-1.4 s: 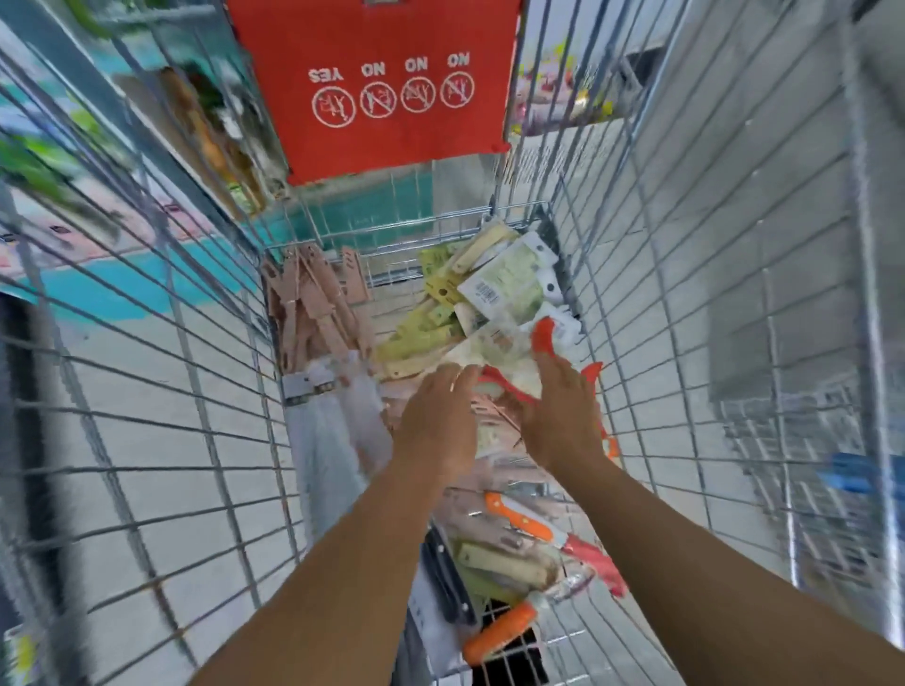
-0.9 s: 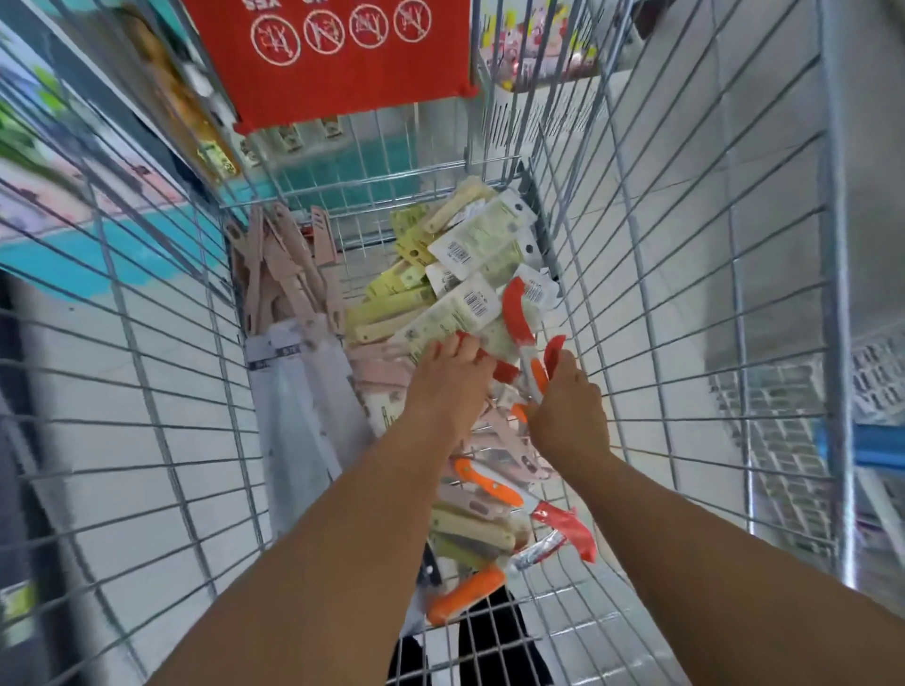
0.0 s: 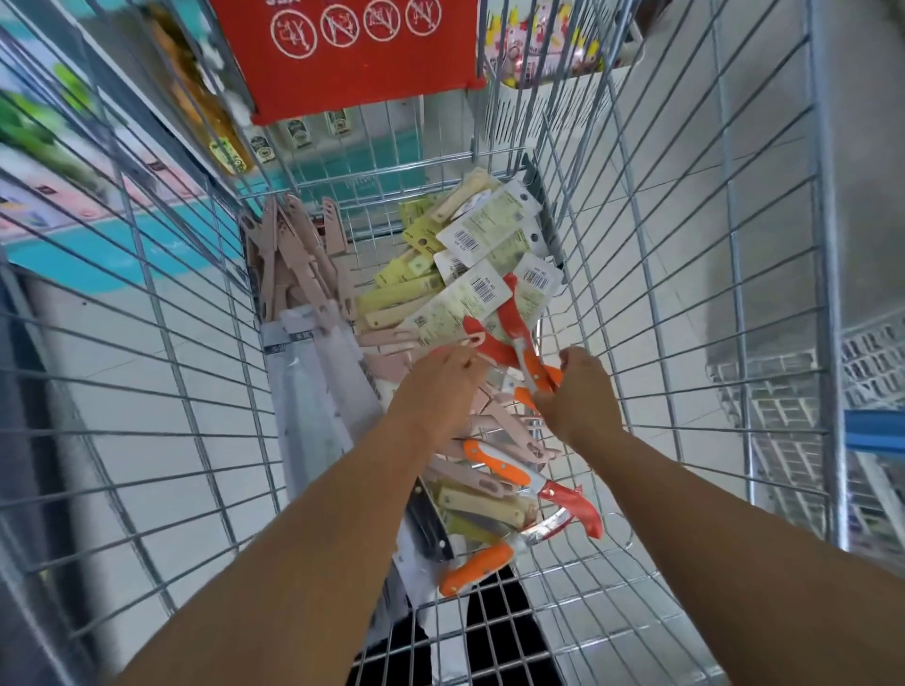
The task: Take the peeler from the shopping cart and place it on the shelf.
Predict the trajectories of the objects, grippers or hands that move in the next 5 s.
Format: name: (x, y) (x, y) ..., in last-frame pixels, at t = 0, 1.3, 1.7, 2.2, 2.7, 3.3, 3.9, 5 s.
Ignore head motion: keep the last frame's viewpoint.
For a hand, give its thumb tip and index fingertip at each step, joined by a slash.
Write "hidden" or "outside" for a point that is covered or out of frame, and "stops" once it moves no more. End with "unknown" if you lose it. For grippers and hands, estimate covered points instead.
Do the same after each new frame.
pair of orange-handled curved peelers: (526, 354) (532, 368) (465, 324) (344, 354) (334, 372) (329, 377) (334, 378) (525, 481)
bunch of pink sheathed knives: (417, 354) (417, 354) (417, 354) (417, 354) (396, 360) (413, 359) (454, 351) (375, 268)
left hand: (460, 389)/(484, 358) (528, 349)/(533, 382) (497, 342)/(497, 358) (362, 370)/(363, 373) (344, 381)/(350, 389) (338, 386)/(340, 390) (340, 385)/(345, 394) (376, 325)/(383, 316)
right hand: (525, 385)/(555, 356) (520, 392)/(526, 383) (478, 401)/(450, 385) (499, 424)/(512, 395) (425, 398)/(416, 341) (447, 356)/(454, 338) (513, 371)/(501, 368) (385, 294)/(387, 311)

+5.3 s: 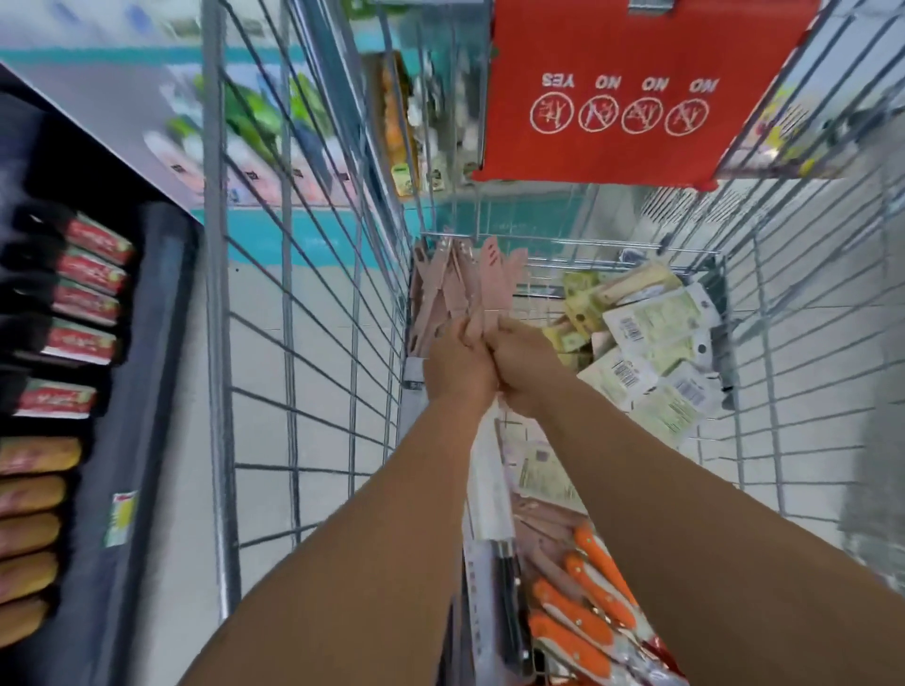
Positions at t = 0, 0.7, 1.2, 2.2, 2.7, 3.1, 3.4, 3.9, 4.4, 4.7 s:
orange-handled curved peeler with red sheath: (661, 479) (661, 479) (663, 492) (642, 605) stops
knife in yellow-green card pack: (546, 477) (546, 477) (546, 477) (595, 477) (591, 433) (622, 362) (659, 290) (622, 277) stops
knife in yellow-green card pack: (676, 405) (676, 405) (676, 405) (668, 408) (696, 406) (698, 359) (703, 307) (663, 308) stops
knife in yellow-green card pack: (615, 379) (615, 379) (615, 379) (615, 379) (615, 379) (615, 379) (615, 379) (597, 394) (661, 382) (680, 317)
left hand: (475, 328)/(470, 306) (498, 351)/(492, 302) (612, 550)/(627, 508) (557, 472)/(566, 426) (550, 457)/(559, 430) (596, 357)/(602, 366) (625, 282)/(653, 254) (576, 354)/(584, 301) (632, 443)/(618, 370) (623, 349)/(633, 272)
right hand: (482, 345)/(464, 334) (544, 353)/(539, 316) (689, 528)/(679, 484) (662, 456)/(669, 452) (678, 434)/(690, 449) (684, 411)/(700, 426) (688, 332)/(694, 336) (603, 393)/(618, 399) (668, 398)/(671, 404) (672, 355)/(671, 342)

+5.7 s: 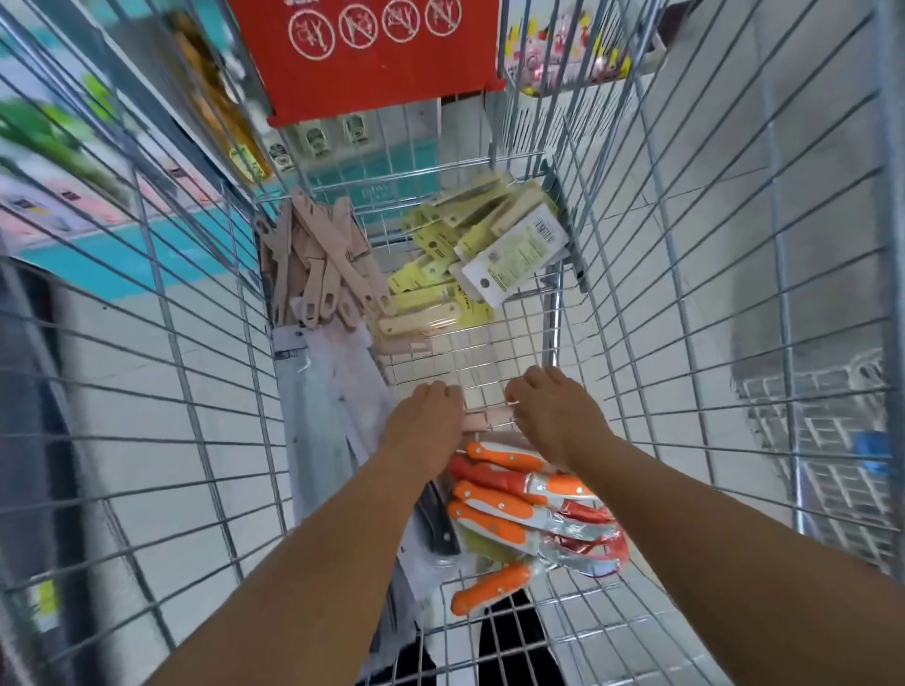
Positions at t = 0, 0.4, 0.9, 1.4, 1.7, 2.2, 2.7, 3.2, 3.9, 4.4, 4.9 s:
pink sheathed knife: (489, 417) (484, 332) (416, 377) (394, 370) (377, 376) (384, 319) (275, 248) (286, 239) (295, 268) stops
pink sheathed knife: hidden (507, 435) (479, 436) (472, 435) (469, 425) (422, 349) (330, 252) (330, 252) (330, 252) hidden hidden
pink sheathed knife: (403, 345) (403, 345) (403, 345) (403, 345) (403, 345) (396, 344) (390, 344) (400, 358) (477, 358) (342, 257) (299, 259)
left hand: (452, 408)/(454, 398) (469, 358)/(447, 333) (411, 367)/(423, 374) (391, 392)/(398, 374) (385, 401)/(384, 385) (402, 350)/(398, 336) (295, 288)/(279, 269) (290, 280)/(267, 248) (421, 341)/(425, 348) (365, 291)/(373, 298) (304, 296)/(301, 293)
right hand: (524, 408)/(515, 397) (522, 355)/(522, 371) (524, 437)/(513, 427) (522, 440)/(518, 428) (532, 423)/(524, 419) (419, 354)/(434, 387) (421, 351)/(404, 331) (417, 352)/(416, 342) (521, 360)/(516, 370) (401, 346)/(399, 347) (445, 443)/(446, 427)

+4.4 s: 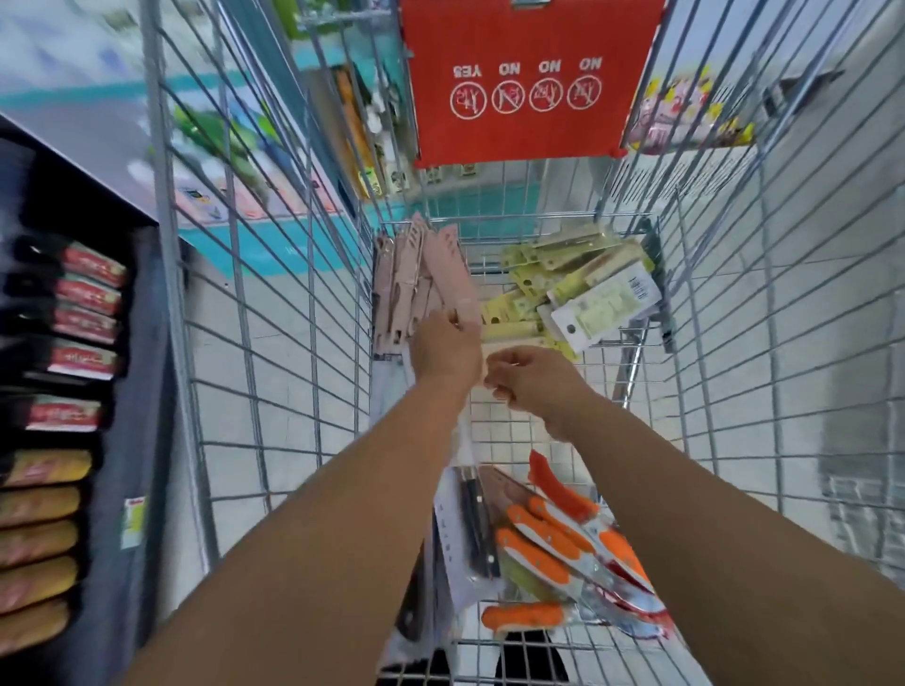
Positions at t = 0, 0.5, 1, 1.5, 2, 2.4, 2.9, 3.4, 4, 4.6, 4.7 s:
orange-handled curved peeler with red sheath: (597, 522) (597, 522) (626, 549) (639, 564) (654, 541) (591, 506) stops
orange-handled curved peeler: hidden hidden hidden hidden (622, 494) hidden hidden hidden hidden (660, 461) (660, 461)
pink sheathed knife: (452, 283) (412, 277) (430, 279) (430, 279) (430, 279) (430, 279) (430, 279) hidden hidden hidden hidden
pair of pink sheathed knives: (498, 485) (498, 485) (519, 510) (510, 510) (533, 433) (512, 393) (498, 329) (443, 276) (444, 301) stops
left hand: (466, 315)/(469, 322) (409, 309)/(405, 306) (527, 508)/(517, 479) (507, 480)/(512, 462) (515, 413)/(503, 427) (509, 371)/(501, 385) (491, 332)/(497, 339) (430, 301)/(453, 277) (469, 381)/(492, 334) (483, 509)/(496, 484) (496, 503)/(498, 480)
right hand: (489, 371)/(486, 371) (508, 467)/(510, 453) (574, 508)/(580, 482) (602, 532)/(603, 519) (625, 492)/(637, 496) (563, 441)/(567, 429) (522, 381)/(513, 394) (462, 314)/(448, 318) (496, 385)/(477, 356) (536, 531)/(543, 512) (543, 531)/(549, 514)

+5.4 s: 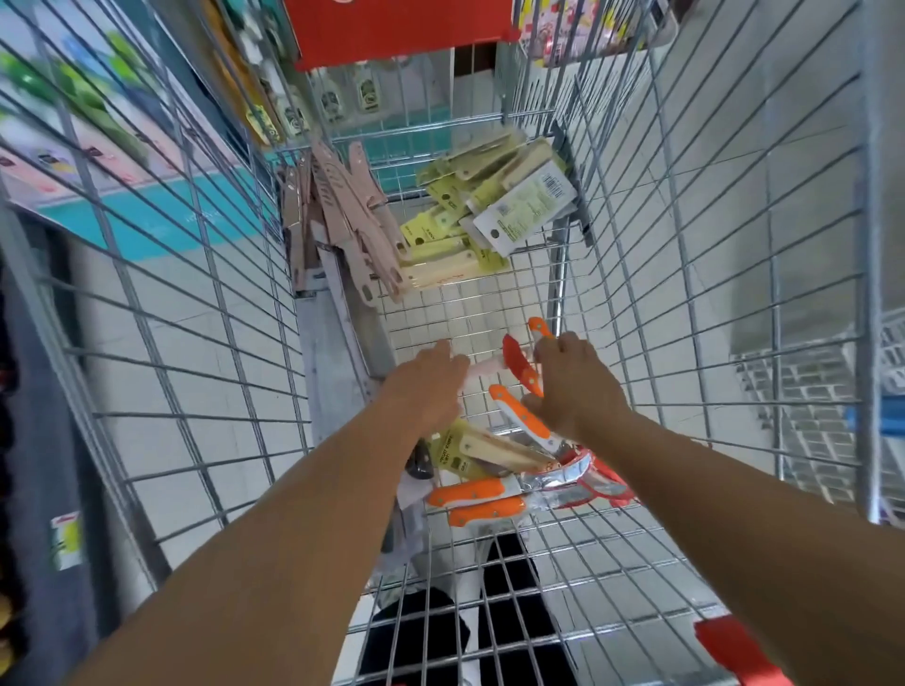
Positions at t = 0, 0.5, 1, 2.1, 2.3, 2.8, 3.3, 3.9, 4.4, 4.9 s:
pair of orange-handled curved peelers: (549, 431) (553, 399) (553, 399) (553, 399) (553, 399) (553, 399) (553, 399) (553, 399) (544, 389) (521, 385)
orange-handled curved peeler with red sheath: (544, 393) (575, 377) (575, 377) (575, 377) (575, 377) (575, 377) (575, 377) (571, 348) (558, 350) (558, 350)
orange-handled curved peeler: (554, 347) (554, 347) (554, 347) (554, 347) (554, 347) (554, 347) (554, 347) (554, 347) (619, 243) (549, 279)
pink sheathed knife: (481, 369) (481, 368) (449, 356) (417, 252) (365, 204) (325, 176) (321, 210) stops
knife in yellow-green card pack: (488, 451) (477, 439) (495, 370) (483, 283) (440, 237) (478, 160) (499, 189) stops
left hand: (457, 395)/(460, 366) (458, 436)/(458, 382) (458, 347)/(448, 321) (419, 267)/(418, 277) (366, 219)/(358, 215) (323, 225)/(315, 199) (391, 238)/(371, 170) (506, 358)/(543, 305) (515, 357)/(542, 327) (480, 358)/(514, 329)
right hand: (519, 389)/(534, 348) (485, 434)/(493, 401) (498, 383)/(512, 378) (497, 296)/(486, 283) (448, 236)/(461, 212) (500, 175)/(491, 156) (515, 201)/(525, 183) (566, 352)/(557, 342) (582, 369)/(585, 319) (534, 344)/(543, 329)

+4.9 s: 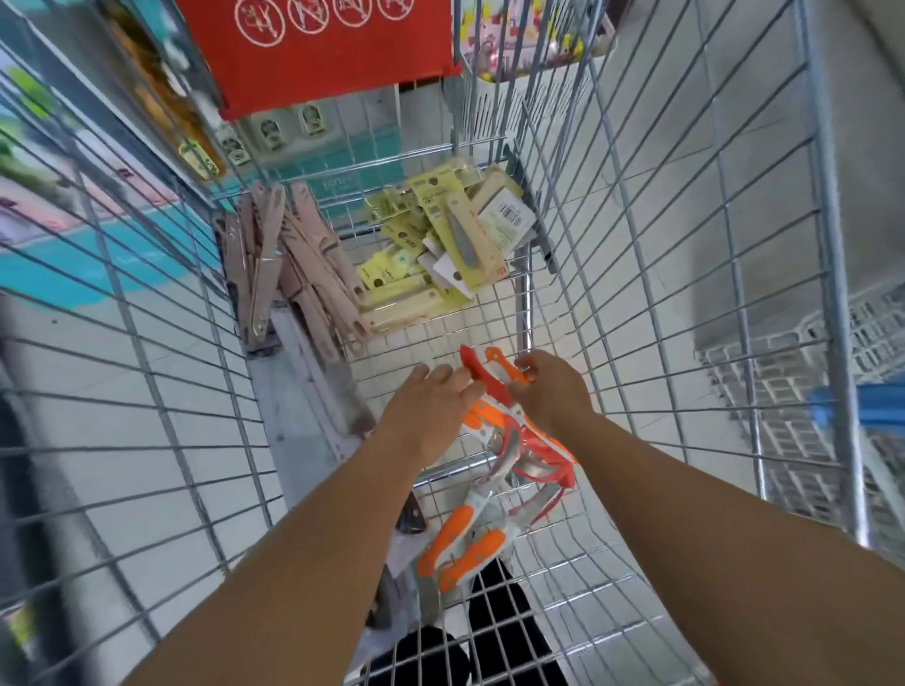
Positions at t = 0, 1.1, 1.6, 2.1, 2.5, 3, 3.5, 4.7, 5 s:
pair of orange-handled curved peelers: (498, 421) (442, 403) (415, 370) (419, 383) (407, 373) (279, 299) hidden hidden hidden
orange-handled curved peeler with red sheath: (515, 406) (515, 406) (515, 406) (491, 395) (490, 376) (456, 305) hidden hidden hidden
orange-handled curved peeler: (518, 378) (523, 382) (470, 354) (512, 401) (503, 380) (503, 297) hidden hidden hidden
left hand: (453, 402)/(485, 367) (401, 386)/(416, 365) (393, 413)/(380, 398) (413, 431)/(397, 414) (416, 411)/(399, 405) (356, 340)/(312, 344) unknown
right hand: (507, 382)/(515, 363) (510, 381)/(522, 365) (501, 341)/(484, 325) (491, 430)/(510, 385) (496, 416)/(511, 390) (428, 357)/(468, 349) unknown

